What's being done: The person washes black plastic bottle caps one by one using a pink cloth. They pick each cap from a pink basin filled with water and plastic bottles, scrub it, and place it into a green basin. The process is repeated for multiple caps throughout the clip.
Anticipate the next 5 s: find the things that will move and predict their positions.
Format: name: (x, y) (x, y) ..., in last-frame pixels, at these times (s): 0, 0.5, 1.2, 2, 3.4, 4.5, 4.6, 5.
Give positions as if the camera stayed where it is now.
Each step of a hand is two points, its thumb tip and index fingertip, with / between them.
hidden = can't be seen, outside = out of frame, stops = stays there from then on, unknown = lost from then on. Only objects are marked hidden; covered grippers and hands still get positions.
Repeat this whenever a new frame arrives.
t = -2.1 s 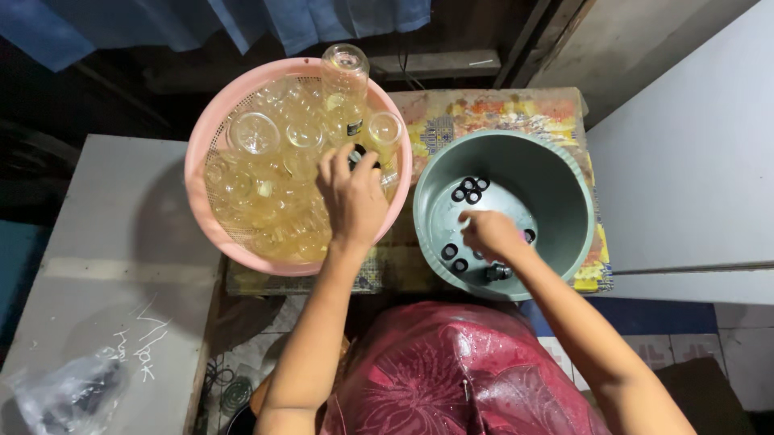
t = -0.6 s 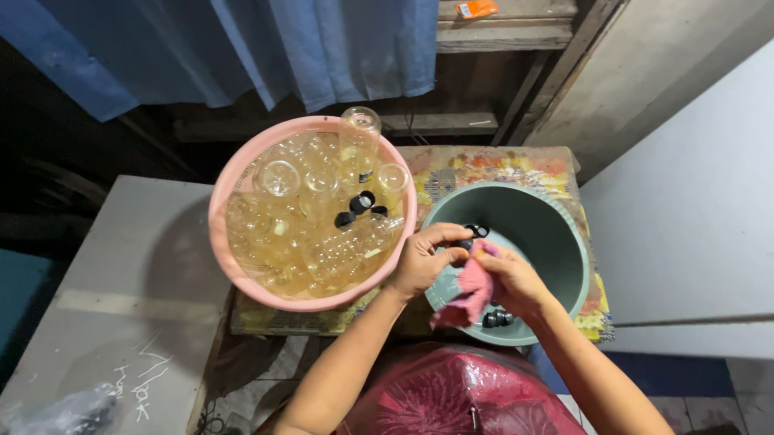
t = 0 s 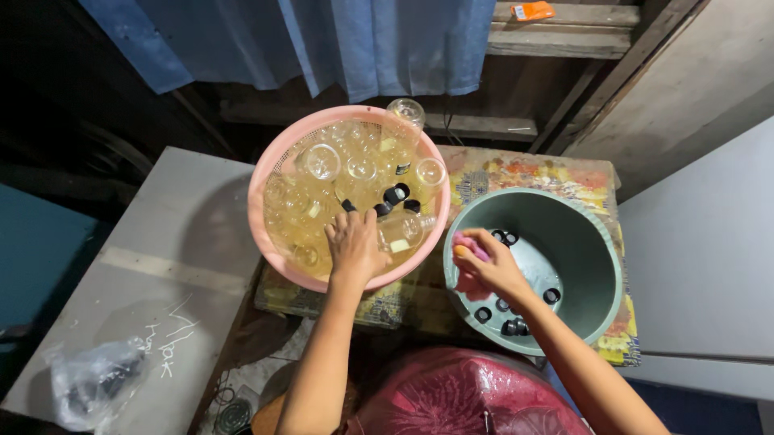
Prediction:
pink cloth: (472, 268) (471, 247) (450, 263) (510, 310) (502, 259) (517, 302) (517, 302) (552, 267)
clear plastic bottle: (397, 233) (400, 233) (395, 195) (392, 211) stops
black bottle cap: hidden hidden hidden (498, 282) hidden (365, 272) stops
left hand: (384, 257)/(371, 219) (397, 217)/(397, 209) (422, 241)/(429, 227) (478, 303)/(480, 290) (490, 268)/(493, 265) (480, 272)/(475, 263) (483, 268)/(485, 260) (502, 257)/(503, 255)
right hand: (456, 249)/(457, 234) (413, 253)/(420, 248) (435, 248)/(432, 221) (495, 293)/(494, 296) (505, 259)/(501, 254) (495, 284)/(489, 287) (507, 288)/(492, 285) (518, 275)/(522, 262)

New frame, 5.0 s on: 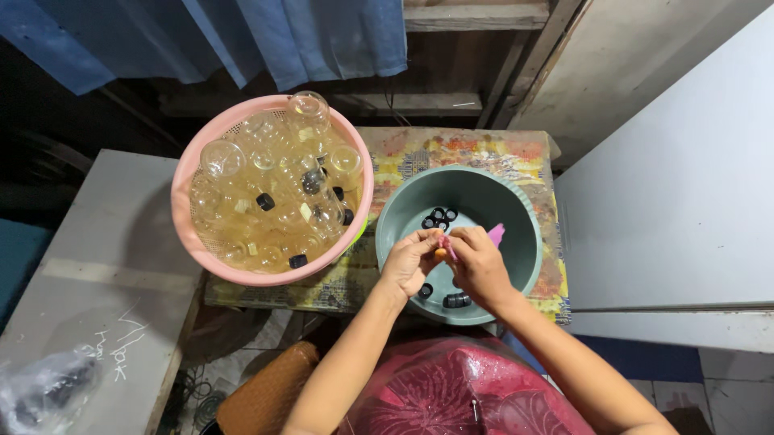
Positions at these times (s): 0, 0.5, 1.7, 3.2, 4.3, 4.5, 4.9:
pink cloth: (474, 242) (485, 238) (445, 240) (449, 282) (453, 238) (496, 260) (495, 279)
black bottle cap: hidden hidden (411, 246) (286, 239) stops
left hand: (436, 234)/(438, 232) (424, 238)/(421, 231) (402, 239)/(412, 235) (425, 262)/(422, 254) (366, 231)/(363, 235) (315, 228)/(299, 214) (398, 263)/(395, 255)
right hand: (444, 251)/(446, 239) (438, 262)/(429, 256) (438, 238)/(434, 227) (433, 272)/(429, 273) (430, 255)/(434, 250) (453, 277)/(453, 274) (457, 286)/(459, 288)

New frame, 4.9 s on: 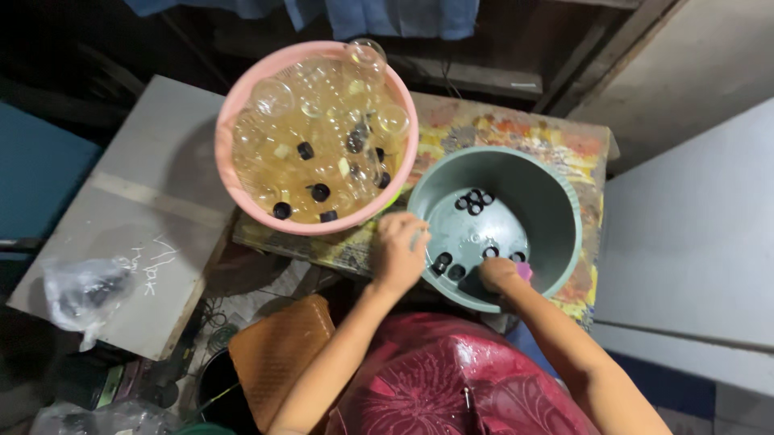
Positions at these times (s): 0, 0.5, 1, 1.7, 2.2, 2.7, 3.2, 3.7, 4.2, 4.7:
pink cloth: (520, 272) (495, 261) (464, 251) (461, 239) (466, 228) (475, 238) (469, 236) (465, 239) (479, 241) (470, 257)
black bottle cap: hidden (441, 258) (435, 230) (452, 219) (385, 191) hidden hidden hidden hidden hidden
black bottle cap: hidden hidden hidden hidden (439, 259) (439, 259) (439, 259) (439, 259) (439, 259) (438, 240)
left hand: (426, 237)/(424, 228) (449, 260)/(448, 254) (437, 226)/(441, 217) (454, 210)/(455, 210) (384, 204)/(387, 182) (336, 195)/(328, 184) (311, 183)/(296, 180) (328, 192)/(310, 177) (332, 193)/(328, 196) (396, 234)/(393, 229)
right hand: (479, 272)/(480, 273) (448, 269)/(441, 265) (460, 229)/(451, 217) (461, 236)/(469, 204) (475, 216)/(470, 193) (479, 221)/(472, 209) (472, 218)/(464, 206) (469, 221)/(461, 209) (483, 222)/(478, 207) (436, 261)/(430, 255)

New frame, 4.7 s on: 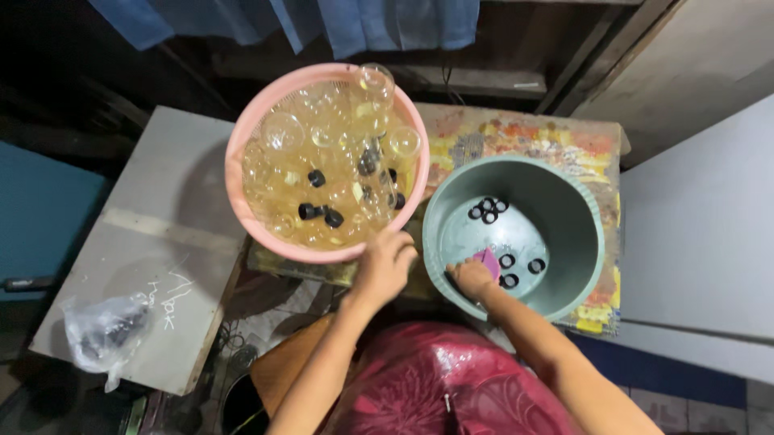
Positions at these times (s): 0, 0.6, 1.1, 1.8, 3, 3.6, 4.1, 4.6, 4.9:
pink cloth: (485, 263) (458, 258) (521, 275) (472, 270) (504, 234) (491, 252) (527, 285) (484, 272) (476, 268)
black bottle cap: (453, 251) (450, 227) (395, 232) (309, 239) (309, 239) hidden hidden hidden hidden
black bottle cap: hidden hidden hidden (454, 254) (450, 245) (350, 203) stops
black bottle cap: hidden hidden hidden hidden hidden hidden (506, 259) (465, 253) (451, 239)
left hand: (412, 250)/(408, 245) (444, 227)/(451, 223) (352, 214)/(338, 191) (455, 247)/(455, 236) (444, 242)/(443, 237) (321, 231)/(314, 221) (334, 203)/(326, 186) (453, 244)/(452, 232) (442, 238)/(453, 229)
right hand: (451, 270)/(444, 264) (456, 244)/(461, 233) (480, 282)/(486, 285) (462, 250)/(464, 244) (454, 249)/(459, 247) (483, 242)/(488, 237) (517, 293)/(522, 306) (469, 262)/(468, 265) (460, 246)/(456, 247)

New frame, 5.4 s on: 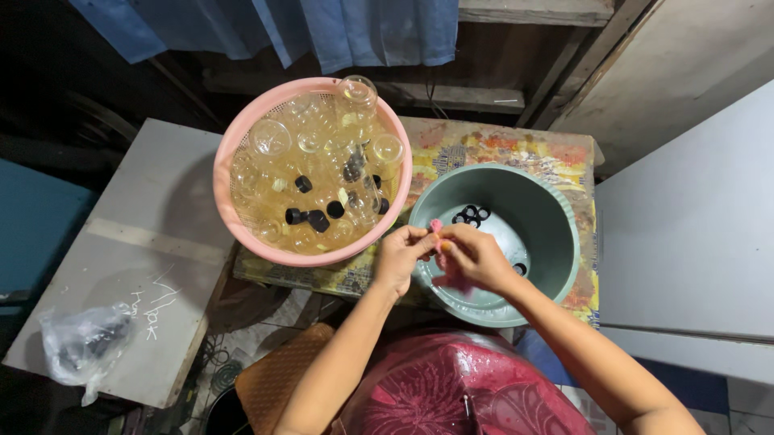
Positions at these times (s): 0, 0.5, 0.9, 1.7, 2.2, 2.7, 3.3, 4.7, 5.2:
pink cloth: (450, 263) (496, 229) (509, 291) (471, 257) (457, 282) (455, 253) (456, 268) stops
black bottle cap: hidden hidden hidden (302, 239) (302, 239) (312, 237) (323, 234) (294, 246) (294, 246)
black bottle cap: (519, 269) hidden hidden (417, 248) hidden hidden (288, 205) stops
left hand: (436, 238)/(433, 237) (421, 244)/(419, 236) (326, 213)/(306, 194) (411, 239)/(419, 231) (437, 251)/(443, 234) (337, 211)/(321, 187) (324, 230)/(321, 224) (294, 206)/(296, 201) (311, 220)/(304, 218)
right hand: (442, 247)/(438, 238) (459, 251)/(439, 251) (495, 295)/(495, 292) (468, 235)/(458, 226) (457, 238)/(453, 222) (456, 241)/(449, 223) (456, 249)/(448, 238) (447, 254)/(443, 247) (445, 256)/(440, 246)

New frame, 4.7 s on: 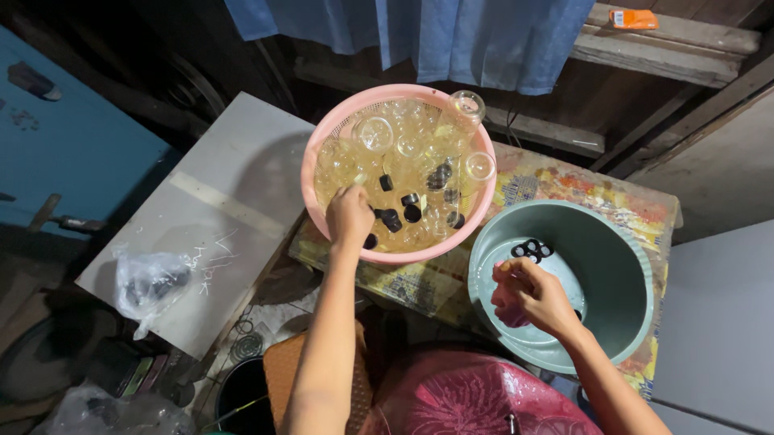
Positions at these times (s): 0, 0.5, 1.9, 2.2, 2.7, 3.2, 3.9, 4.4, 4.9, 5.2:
black bottle cap: (412, 214) (412, 214) (413, 226) (402, 245) stops
black bottle cap: (369, 242) (369, 242) (369, 242) (363, 237) (356, 231) (369, 208) stops
left hand: (362, 200)/(366, 196) (371, 217)/(365, 214) (411, 219)/(408, 216) (364, 208)/(364, 202) (356, 233)/(358, 220) (370, 211)/(363, 199) (367, 240)/(373, 225) (370, 224)/(370, 217) stops

